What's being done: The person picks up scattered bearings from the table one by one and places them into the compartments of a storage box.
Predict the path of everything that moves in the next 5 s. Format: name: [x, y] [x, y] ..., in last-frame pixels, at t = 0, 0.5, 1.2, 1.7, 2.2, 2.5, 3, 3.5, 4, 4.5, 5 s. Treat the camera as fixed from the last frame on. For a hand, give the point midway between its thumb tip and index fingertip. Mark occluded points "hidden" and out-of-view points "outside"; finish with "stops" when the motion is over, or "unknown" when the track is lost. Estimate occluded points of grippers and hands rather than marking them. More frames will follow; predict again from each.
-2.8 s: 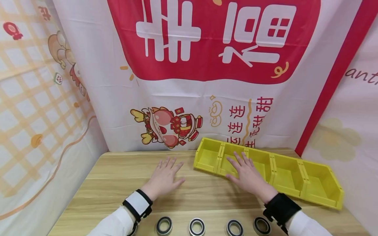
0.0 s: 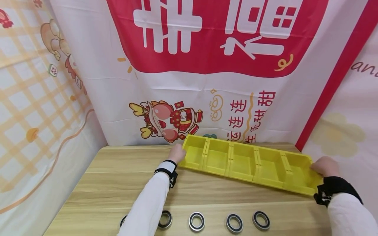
yellow five-compartment storage box: [243, 163] [229, 165] [207, 169] [199, 171] stops
black and silver ring bearing: [261, 220] [261, 220] [261, 220] [261, 220] [261, 220] [261, 220] [260, 220] [260, 220] [260, 200] [255, 154] [250, 159]
left hand: [181, 152] [167, 155] [142, 166] [132, 171] stops

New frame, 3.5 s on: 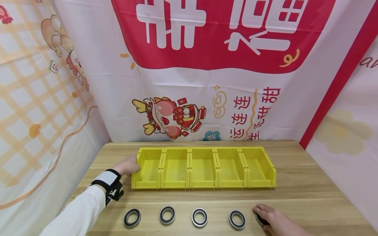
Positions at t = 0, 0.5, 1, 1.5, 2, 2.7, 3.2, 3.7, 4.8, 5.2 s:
black and silver ring bearing: [263, 218] [263, 198] [258, 151] [254, 157] [252, 165] stops
right hand: [254, 220] [254, 200] [250, 156] [247, 162] [247, 169] [245, 158] [242, 149] [219, 200] [222, 224] [223, 222]

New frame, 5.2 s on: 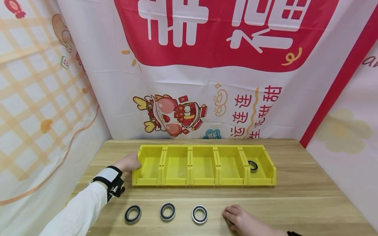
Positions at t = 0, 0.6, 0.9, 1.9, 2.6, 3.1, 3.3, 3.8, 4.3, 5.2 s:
black and silver ring bearing: [232, 220] [238, 168] [234, 151] [229, 160] stops
right hand: [223, 220] [228, 173] [224, 155] [224, 166] [223, 164] [213, 146] [204, 165] [193, 215] [193, 227] [192, 217]

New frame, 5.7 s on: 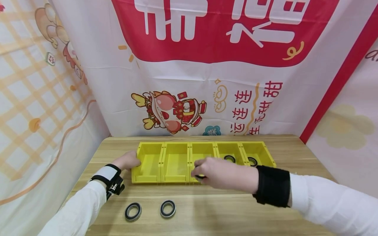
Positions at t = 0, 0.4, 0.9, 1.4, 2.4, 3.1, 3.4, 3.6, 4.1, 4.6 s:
black and silver ring bearing: [201, 173] [201, 152] [200, 147] [200, 157] stops
right hand: [192, 180] [192, 158] [192, 151] [195, 159] [193, 150] [163, 157] [153, 180] [148, 193] [149, 213] [156, 216]

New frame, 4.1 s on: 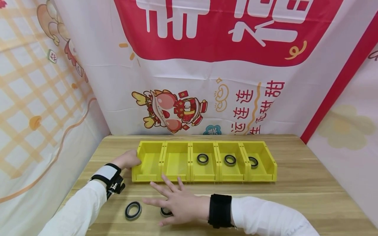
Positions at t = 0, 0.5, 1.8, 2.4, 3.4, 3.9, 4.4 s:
black and silver ring bearing: [168, 208] [167, 208] [170, 173] [174, 155] [174, 160] [176, 162] [176, 162]
right hand: [150, 212] [156, 215] [163, 181] [169, 161] [172, 164] [163, 156] [135, 190]

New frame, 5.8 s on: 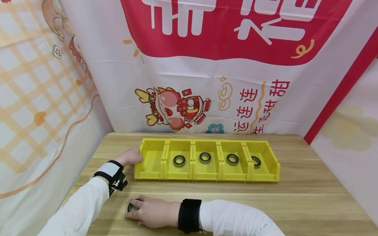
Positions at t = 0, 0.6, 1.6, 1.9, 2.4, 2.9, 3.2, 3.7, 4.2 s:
black and silver ring bearing: [135, 207] [134, 207] [148, 157] [152, 156] [152, 158] [152, 162] [154, 161] [154, 161] hidden
left hand: [138, 159] [138, 159] [139, 159] [139, 159] [138, 159] [139, 159] [139, 159] [143, 154] [173, 135]
right hand: [129, 220] [128, 217] [140, 161] [145, 158] [148, 158] [147, 159] [148, 157] [197, 135] [227, 142]

